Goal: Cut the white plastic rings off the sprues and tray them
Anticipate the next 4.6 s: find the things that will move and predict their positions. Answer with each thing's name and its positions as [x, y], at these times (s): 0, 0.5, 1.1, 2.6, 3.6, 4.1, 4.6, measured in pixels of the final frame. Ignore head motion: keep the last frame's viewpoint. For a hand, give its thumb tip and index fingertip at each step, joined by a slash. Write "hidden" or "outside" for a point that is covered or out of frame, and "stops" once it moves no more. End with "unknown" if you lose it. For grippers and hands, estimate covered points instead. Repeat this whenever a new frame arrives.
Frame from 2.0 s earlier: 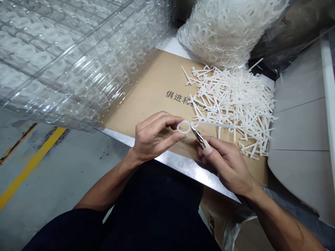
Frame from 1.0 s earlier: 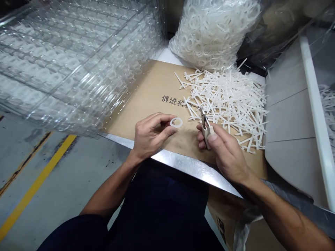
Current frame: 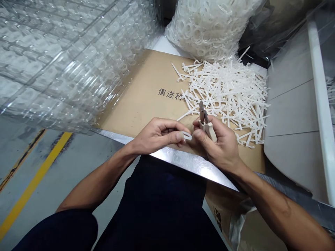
beige-handled cutting pliers: [206, 122] [214, 120] [207, 128] [214, 119] [213, 120] [204, 126] [209, 120]
white plastic ring: [186, 135] [186, 137] [189, 140] [189, 139] [190, 138] [191, 143] [192, 139]
left hand: [190, 139]/[191, 138] [189, 140]/[191, 136] [190, 140]/[191, 139] [189, 145]/[192, 135] [190, 145]/[191, 136] [193, 147]/[193, 141] [193, 145]/[191, 139]
right hand: [194, 130]/[195, 126] [200, 128]/[200, 124] [194, 138]/[198, 129] [204, 128]/[204, 120] [202, 130]/[202, 122] [190, 138]/[194, 130] [192, 136]/[196, 128]

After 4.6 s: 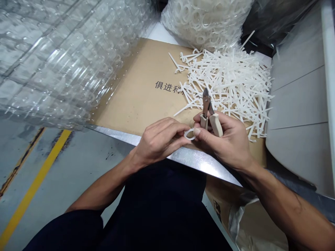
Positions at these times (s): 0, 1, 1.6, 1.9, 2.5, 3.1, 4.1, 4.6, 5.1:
beige-handled cutting pliers: [209, 112] [202, 118] [212, 111] [212, 109] [213, 109] [212, 110] [212, 110] [209, 114] [206, 118]
white plastic ring: [191, 134] [190, 136] [175, 124] [168, 121] [170, 122] [171, 121] hidden outside hidden
left hand: [192, 140]/[190, 133] [194, 147]/[190, 134] [181, 132]/[174, 122] [175, 132]/[165, 118] [176, 133]/[168, 120] [177, 131]/[170, 117] unknown
right hand: [190, 130]/[195, 122] [189, 140]/[190, 126] [204, 121]/[198, 114] [205, 117]/[200, 110] [205, 120]/[200, 111] [203, 121]/[199, 113] [202, 122]/[198, 115] unknown

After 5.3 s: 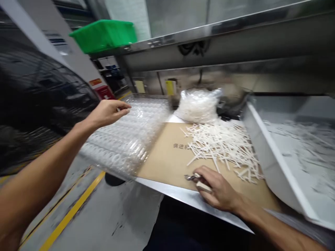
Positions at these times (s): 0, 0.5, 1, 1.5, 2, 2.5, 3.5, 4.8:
beige-handled cutting pliers: [197, 181] [188, 185] [189, 181] [189, 181] [189, 189] [192, 181] [203, 175] [198, 174]
white plastic ring: hidden hidden hidden [291, 137] [178, 143] [175, 166] [179, 158] [185, 166]
white plastic sprue: hidden hidden [284, 157] [298, 144] [185, 137] [179, 156] [187, 150] [197, 157]
left hand: [130, 111]/[132, 109] [238, 127]/[234, 126] [279, 153]/[276, 151] [292, 136]/[297, 135] [184, 143]/[180, 138] [178, 158]/[178, 158] [179, 161]/[178, 158] [186, 170]/[184, 162]
right hand: [201, 187]/[193, 179] [198, 191]/[193, 179] [198, 186]/[196, 176] [199, 185]/[195, 174] [198, 193]/[195, 182] [200, 188]/[194, 175] [202, 181]/[197, 174] [200, 180]/[197, 182]

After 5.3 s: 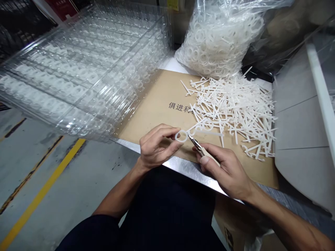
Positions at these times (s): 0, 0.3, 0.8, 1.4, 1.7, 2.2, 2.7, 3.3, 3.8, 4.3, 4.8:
white plastic sprue: [201, 127] [202, 129] [203, 129] [204, 129] [203, 129] [203, 128] [204, 129] [221, 131] stops
right hand: [199, 156]/[192, 154] [198, 155]/[194, 156] [199, 155]/[195, 158] [199, 156]/[194, 155] [200, 155]/[195, 157] [200, 155]/[194, 157] [200, 155]/[198, 160] [199, 151]/[203, 165] [200, 150]/[200, 163] [199, 151]/[198, 160] [200, 150]/[200, 162]

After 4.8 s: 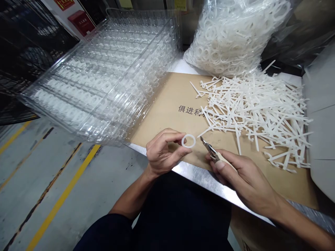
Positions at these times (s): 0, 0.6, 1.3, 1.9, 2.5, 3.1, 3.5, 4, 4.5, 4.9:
beige-handled cutting pliers: [213, 153] [214, 150] [213, 157] [199, 173] [200, 170] [204, 166] [223, 145] [219, 146] [218, 147] [218, 151]
white plastic sprue: [208, 129] [208, 129] [208, 129] [208, 129] [208, 129] [223, 107] [216, 113] [213, 135] [217, 139] [221, 131]
white plastic ring: [188, 141] [187, 139] outside hidden hidden hidden hidden hidden hidden hidden
white plastic ring: hidden hidden hidden hidden [203, 101] [215, 97] [201, 119] [197, 134] [199, 139] [198, 140]
left hand: [192, 147]/[187, 135] [189, 147]/[183, 136] outside [223, 115]/[224, 113] [212, 105]/[211, 107] [221, 95]/[214, 95] [203, 115]/[200, 115] [198, 131]/[198, 130] [200, 135]/[201, 134] [201, 148]/[197, 134]
right hand: [214, 158]/[215, 171] [214, 157]/[210, 164] [212, 166]/[207, 165] [205, 188]/[202, 176] [206, 185]/[200, 168] [210, 179]/[204, 163] [223, 154]/[218, 142] [220, 157]/[215, 147] [220, 158]/[213, 150] [217, 159]/[215, 163]

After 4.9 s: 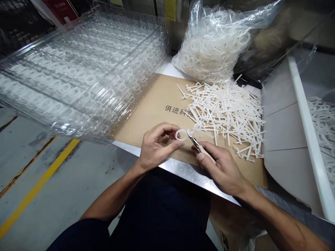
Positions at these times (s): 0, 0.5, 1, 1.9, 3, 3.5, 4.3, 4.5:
beige-handled cutting pliers: [197, 145] [195, 145] [196, 146] [196, 147] [197, 143] [205, 140] [213, 135] [213, 134]
white plastic sprue: [200, 128] [202, 132] [203, 133] [204, 133] hidden hidden hidden hidden
white plastic ring: [181, 135] [180, 136] [180, 135] [180, 135] [180, 136] [194, 156] [194, 152] [190, 148]
left hand: [183, 143]/[180, 131] [182, 141]/[182, 129] [182, 141]/[182, 130] [182, 142]/[181, 130] [182, 143]/[179, 132] [195, 164]/[200, 153] [194, 160]/[198, 148] [194, 157]/[192, 145]
right hand: [196, 152]/[194, 156] [196, 154]/[196, 159] [195, 154]/[192, 154] [196, 154]/[194, 159] [198, 150]/[199, 161] [192, 152]/[197, 145] [202, 146]/[199, 144] [204, 146]/[200, 142]

